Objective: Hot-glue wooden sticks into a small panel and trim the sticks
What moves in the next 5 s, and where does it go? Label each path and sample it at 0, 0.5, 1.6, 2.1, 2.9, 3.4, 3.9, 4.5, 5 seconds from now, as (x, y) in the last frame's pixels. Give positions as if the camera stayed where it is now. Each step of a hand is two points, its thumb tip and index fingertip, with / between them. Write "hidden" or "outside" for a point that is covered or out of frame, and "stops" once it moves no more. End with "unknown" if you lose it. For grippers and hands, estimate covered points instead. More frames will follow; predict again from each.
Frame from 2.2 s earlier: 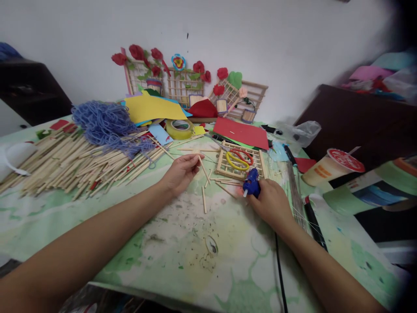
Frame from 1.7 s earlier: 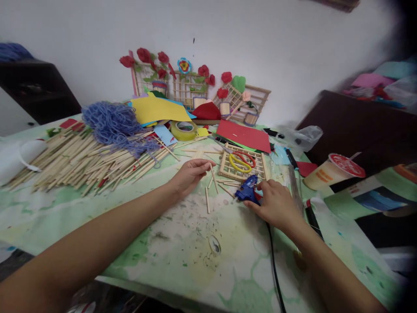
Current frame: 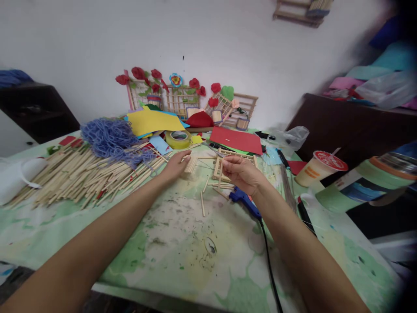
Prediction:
small panel of glued sticks: (191, 164) (193, 168) (213, 188) (214, 187) (215, 188) (211, 181) (208, 179) (204, 178) (205, 177)
short wooden stick: (220, 174) (230, 172) (224, 185) (221, 186) (220, 188) hidden hidden hidden hidden
left hand: (192, 157)/(193, 153) (197, 158)/(197, 156) (219, 174)/(219, 171) (217, 173)/(219, 168) (216, 173)/(217, 167) (213, 168)/(213, 163) (211, 165)/(211, 160) (210, 163)/(204, 154) (208, 164)/(205, 154)
right hand: (222, 163)/(224, 162) (228, 158)/(227, 155) (222, 165)/(225, 171) (218, 167)/(222, 172) (216, 169)/(220, 172) (216, 170)/(216, 159) (209, 203)/(205, 159) (204, 202)/(204, 164) (215, 204)/(212, 155)

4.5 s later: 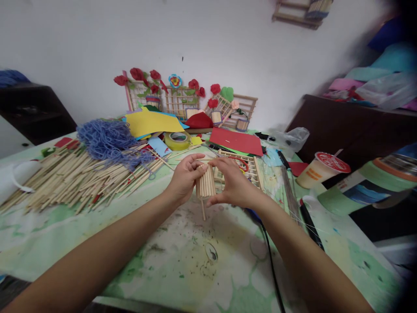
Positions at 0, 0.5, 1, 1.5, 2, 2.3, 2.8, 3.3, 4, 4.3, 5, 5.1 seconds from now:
blue hot glue gun: (253, 214) (253, 214) (253, 214) (253, 214) (253, 214) (253, 214) (253, 214) (247, 195) (257, 195) (258, 200) (258, 208) (258, 209)
small panel of glued sticks: (205, 182) (206, 180) (203, 179) (205, 185) (209, 175) (200, 171) (192, 171) (204, 174) stops
short wooden stick: (207, 186) (207, 186) (207, 186) (207, 186) (207, 186) (207, 186) (207, 186) (209, 185) (213, 184) (214, 189) (218, 185) (218, 185)
left hand: (211, 165)/(204, 156) (208, 166)/(205, 155) (204, 164)/(202, 154) (207, 168)/(206, 158) (206, 164)/(202, 153) (199, 164)/(197, 152) (191, 165)/(190, 160) (212, 191)/(208, 195) (218, 184)/(218, 183) (222, 181)/(220, 187) (223, 184)/(217, 193) (222, 182)/(218, 192)
right hand: (205, 206)/(204, 166) (216, 208)/(212, 156) (231, 157)/(231, 152) (207, 199)/(208, 176) (207, 190)/(212, 173) (219, 179)/(218, 168) (247, 181)/(246, 179) (242, 211)/(252, 203) (253, 209)/(252, 205) (254, 216)/(245, 212) (246, 219)/(244, 222) (247, 218)/(244, 220)

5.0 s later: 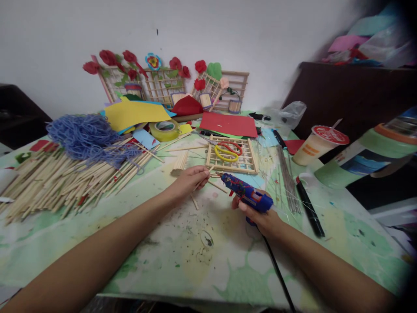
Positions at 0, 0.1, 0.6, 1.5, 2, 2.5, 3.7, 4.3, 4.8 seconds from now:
blue hot glue gun: (248, 193) (247, 193) (249, 192) (264, 184) (258, 185) (247, 194) hidden (242, 197) (242, 197)
short wooden stick: (208, 173) (208, 173) (206, 180) (227, 191) (226, 184) (214, 182) (213, 184) (211, 180) (208, 176)
left hand: (213, 171)/(207, 181) (212, 169)/(208, 180) (215, 172)/(215, 170) (220, 190)/(219, 189) (217, 177)/(215, 176) (210, 169)/(212, 169) (212, 170)/(213, 170) (208, 167)/(210, 166) (203, 162)/(206, 161)
right hand: (237, 204)/(237, 207) (238, 204)/(236, 206) (241, 203)/(237, 204) (241, 191)/(244, 194) (238, 192)/(243, 193) (241, 204)/(240, 206) unknown

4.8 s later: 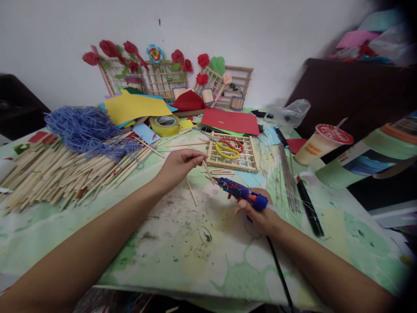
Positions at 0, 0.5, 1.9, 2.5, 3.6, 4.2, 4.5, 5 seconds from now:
blue hot glue gun: (242, 194) (242, 194) hidden (243, 176) (237, 134) stops
small panel of glued sticks: (181, 155) (181, 155) (181, 155) (181, 155) (181, 155) (181, 155) (180, 154) (186, 138)
short wooden stick: (208, 172) (206, 169) (202, 160) (197, 161) (205, 140) (210, 146) (216, 135) (208, 140)
left hand: (204, 158)/(207, 157) (201, 153)/(204, 152) (195, 148)/(197, 145) (191, 144)/(190, 141) (206, 136)/(206, 130) (193, 131)/(193, 129) (190, 143)/(185, 153) (197, 128)/(191, 142)

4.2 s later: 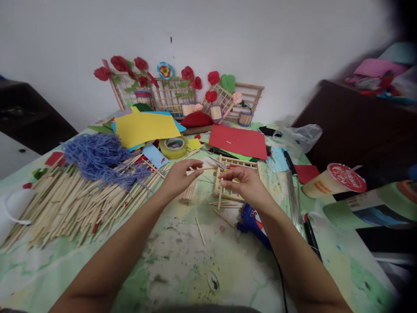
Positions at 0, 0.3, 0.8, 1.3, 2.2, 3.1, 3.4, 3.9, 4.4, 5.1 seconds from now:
small panel of glued sticks: (189, 191) (189, 190) (198, 192) (206, 200) (206, 194) (203, 191) (207, 190) (208, 181) (211, 179) (215, 184)
short wooden stick: (220, 196) (228, 190) (221, 198) (218, 200) (214, 195) hidden hidden hidden hidden hidden
left hand: (204, 171)/(203, 165) (198, 175)/(193, 183) (208, 172)/(201, 183) (217, 179)/(205, 190) (213, 173)/(207, 184) (207, 168)/(204, 179) (208, 168)/(205, 179) (204, 167)/(202, 155) (213, 180)/(205, 159) (219, 186)/(209, 164)
right hand: (220, 183)/(220, 178) (231, 180)/(232, 176) (224, 183)/(228, 181) (220, 184)/(223, 184) (211, 190)/(211, 176) (200, 218)/(205, 173) (205, 226)/(207, 170) (207, 205)/(214, 175) (208, 208)/(221, 158) (207, 206)/(216, 163)

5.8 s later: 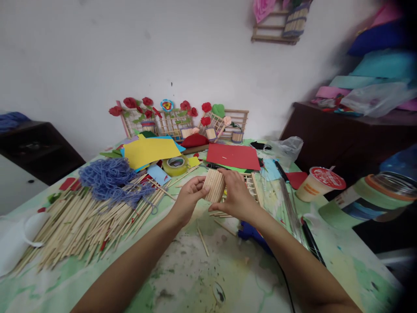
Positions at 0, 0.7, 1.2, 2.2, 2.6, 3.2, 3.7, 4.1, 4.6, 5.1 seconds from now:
blue hot glue gun: (250, 232) (250, 232) (250, 232) (250, 232) (250, 232) (250, 232) (250, 232) (250, 232) (249, 225) (249, 223)
small panel of glued sticks: (214, 186) (224, 189) (218, 191) (210, 184) (199, 203) (193, 204) stops
left hand: (212, 185)/(212, 178) (219, 207)/(221, 186) (216, 192)/(218, 184) (206, 183)/(209, 179) (197, 202)/(199, 198) (215, 250)/(225, 244) (214, 248)/(219, 247) (211, 242)/(214, 241) (210, 229)/(211, 232) (218, 227)/(219, 227)
right hand: (210, 206)/(216, 171) (229, 173)/(230, 182) (224, 178)/(225, 183) (226, 180)/(230, 179) (233, 198)/(235, 197) (232, 260)/(228, 244) (229, 271)/(226, 249) (226, 276)/(221, 248) (247, 236)/(259, 223) (253, 235)/(257, 232)

